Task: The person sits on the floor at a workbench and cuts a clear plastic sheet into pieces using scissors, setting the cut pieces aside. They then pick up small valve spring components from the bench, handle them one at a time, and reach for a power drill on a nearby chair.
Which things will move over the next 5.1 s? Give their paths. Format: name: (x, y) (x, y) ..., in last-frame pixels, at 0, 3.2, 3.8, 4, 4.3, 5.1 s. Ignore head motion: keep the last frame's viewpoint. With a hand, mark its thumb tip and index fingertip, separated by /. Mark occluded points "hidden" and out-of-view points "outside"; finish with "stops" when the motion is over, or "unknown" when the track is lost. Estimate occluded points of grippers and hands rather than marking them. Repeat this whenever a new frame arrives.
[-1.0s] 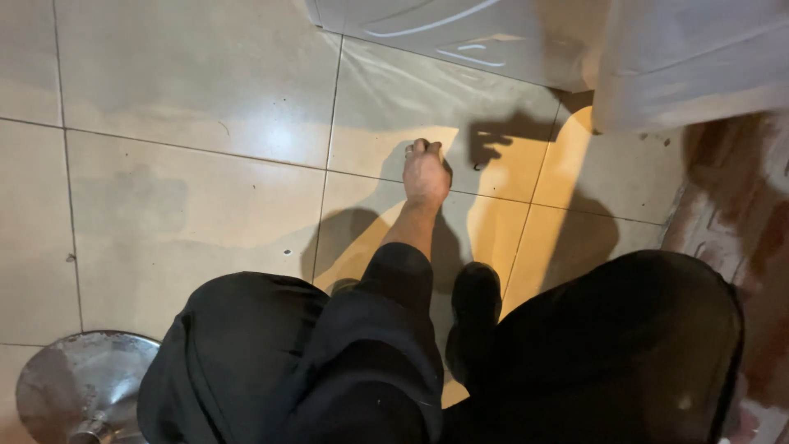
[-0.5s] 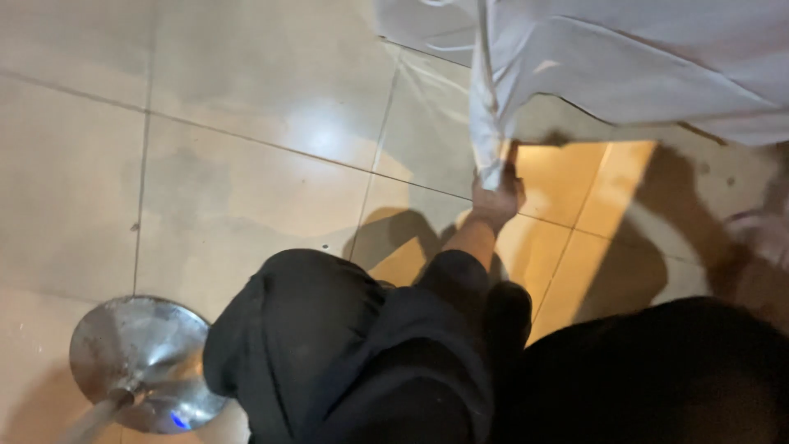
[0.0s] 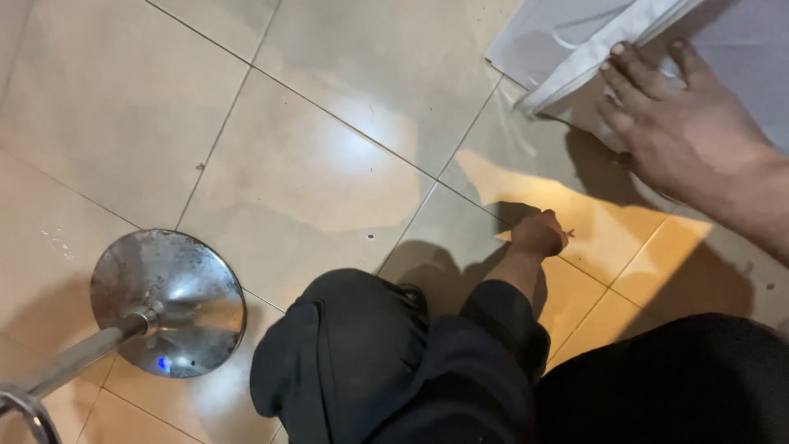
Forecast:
left hand: (555, 233)/(544, 232) outside outside outside outside outside
right hand: (638, 141)/(627, 90) outside outside unknown

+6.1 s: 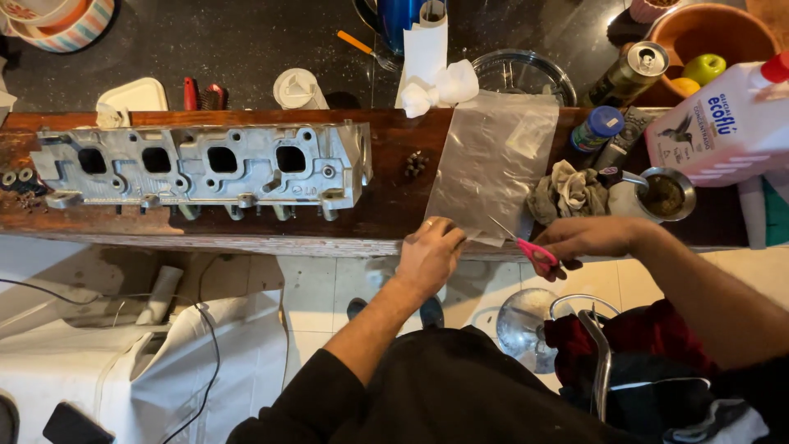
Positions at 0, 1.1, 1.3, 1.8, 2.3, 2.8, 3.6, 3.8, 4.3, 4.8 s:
pink-handled scissors: (525, 245) (505, 249) (503, 247) (498, 245) (489, 243) (483, 236) (473, 228) (468, 227) (463, 228) (491, 238)
left hand: (463, 243)/(460, 238) (446, 249)/(457, 247) (443, 248)/(454, 247) (448, 248)/(451, 271) (448, 231)/(444, 247) (449, 230)/(443, 251) (454, 233)/(442, 250) (456, 233)/(448, 245) (457, 240)/(453, 252) (411, 237)/(419, 221)
right hand: (543, 259)/(548, 278) (516, 255)/(533, 270) (514, 254)/(533, 265) (509, 251)/(530, 263) (501, 248)/(517, 262) (494, 239)/(513, 254) (483, 235)/(502, 246) (478, 234)/(497, 245) (473, 235)/(494, 244) (505, 251)/(511, 266)

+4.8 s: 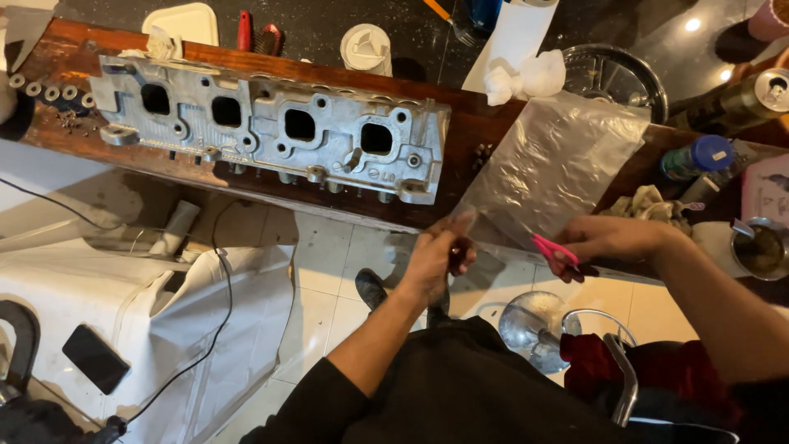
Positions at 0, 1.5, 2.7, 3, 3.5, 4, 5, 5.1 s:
pink-handled scissors: (546, 245) (544, 279) (528, 265) (518, 254) (509, 244) (503, 237) (492, 227) (492, 227)
clear plastic bag: (552, 170) (551, 174) (550, 174) (544, 171) (534, 170) (533, 168) (539, 163) (538, 163)
left hand: (461, 229)/(471, 214) (507, 252)/(500, 264) (509, 259)/(500, 267) (511, 256)/(500, 268) (461, 216)/(452, 228) (453, 214)/(452, 219) (464, 220)/(460, 227) (464, 220)/(462, 229)
right hand: (561, 263)/(561, 278) (553, 290)/(566, 305) (538, 273)/(551, 289) (524, 261)/(538, 279) (518, 254)/(531, 270) (516, 249)/(532, 264) (505, 237)/(521, 251) (506, 237)/(522, 250)

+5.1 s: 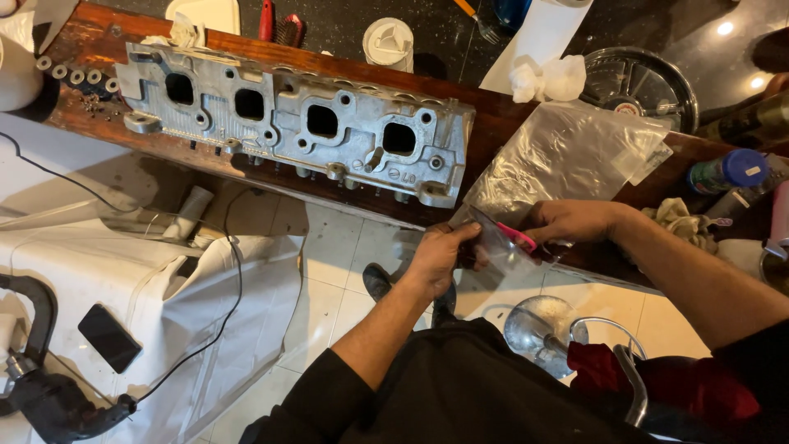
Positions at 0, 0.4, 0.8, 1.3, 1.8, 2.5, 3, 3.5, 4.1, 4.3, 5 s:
pink-handled scissors: (508, 232) (509, 233) (509, 234) (504, 233) (505, 237) (557, 192) (615, 216) (688, 270) (600, 273) (609, 265) (588, 265)
clear plastic bag: (561, 170) (565, 170) (566, 173) (563, 173) (567, 174) (595, 175) stops
clear plastic strip: hidden hidden hidden hidden hidden (514, 270) (660, 232) (684, 185) (768, 216) outside (773, 212)
left hand: (480, 224)/(477, 232) (468, 212)/(463, 219) (469, 211)/(462, 216) (468, 211)/(462, 218) (460, 213)/(455, 222) (464, 248)/(465, 256) (591, 225)/(584, 190) (601, 185)/(586, 191) (620, 214)/(608, 216) (628, 212)/(614, 217) (607, 220)/(594, 221)
right hand: (522, 243)/(537, 258) (519, 244)/(537, 257) (528, 243)/(545, 253) (519, 244)/(531, 252) (521, 252)/(529, 258) (553, 198)/(553, 189) (593, 228)/(638, 205) (653, 270)/(699, 264) (591, 296)/(571, 296) (606, 288)/(583, 295) (582, 284)/(570, 298)

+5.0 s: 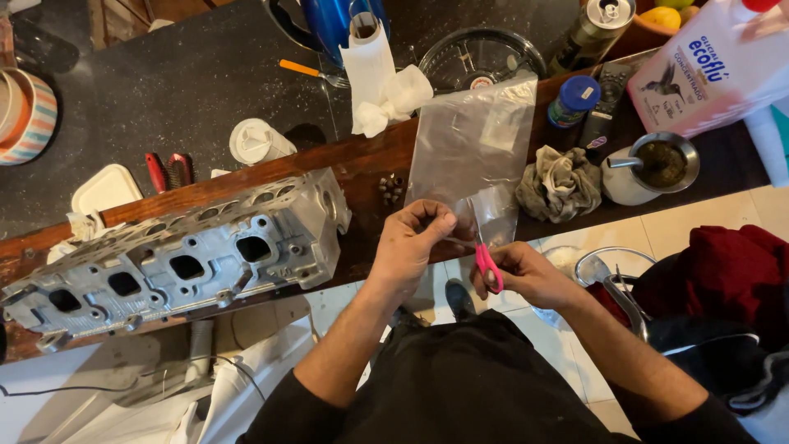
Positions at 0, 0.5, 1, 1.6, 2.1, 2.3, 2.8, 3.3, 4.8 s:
pink-handled scissors: (485, 255) (478, 251) (485, 250) (495, 229) (544, 198) (543, 211) (485, 291) (479, 277) (489, 284)
clear plastic strip: (486, 207) (463, 209) (463, 209) (430, 216) (484, 241) (476, 235) (479, 221) (473, 229) (472, 216)
small clear plastic piece: hidden (452, 229) hidden hidden (386, 242) stops
left hand: (466, 218)/(459, 222) (448, 221)/(444, 227) (423, 236)/(418, 229) (454, 245)/(432, 252) (474, 264)/(465, 259) (453, 232)/(449, 233) (458, 232)/(457, 231) (452, 234)/(449, 235) (449, 249)/(432, 229)
right hand: (484, 277)/(488, 290) (476, 268)/(481, 283) (485, 265)/(485, 283) (481, 245)/(481, 240) (538, 202)/(522, 213) (535, 209)/(518, 221) (483, 313)/(476, 319) (474, 296)/(479, 307) (482, 302)/(485, 313)

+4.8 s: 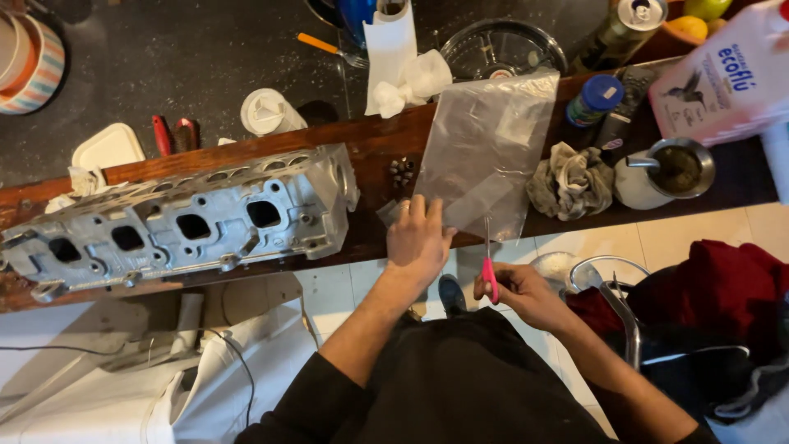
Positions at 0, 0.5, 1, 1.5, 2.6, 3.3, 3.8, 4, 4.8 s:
pink-handled scissors: (489, 269) (494, 274) (529, 224) (494, 287) (479, 265) (484, 253) (492, 259) (498, 263) (508, 268)
clear plastic strip: (478, 201) (481, 199) (517, 218) (480, 203) (492, 214) (490, 171) stops
left hand: (451, 233)/(436, 212) (467, 228)/(444, 233) (475, 236)/(464, 237) (460, 209)/(452, 211) (465, 220)/(463, 217) (463, 214)/(461, 213) (457, 157)/(471, 150) (454, 149)/(474, 141) (468, 144)/(464, 130)
right hand: (481, 286)/(483, 298) (486, 293)/(484, 300) (516, 227)/(511, 224) (484, 311)/(487, 309) (474, 288)/(476, 290) (477, 269)/(482, 282) (484, 279)/(489, 288) (490, 281)/(494, 291) (498, 285)/(503, 298)

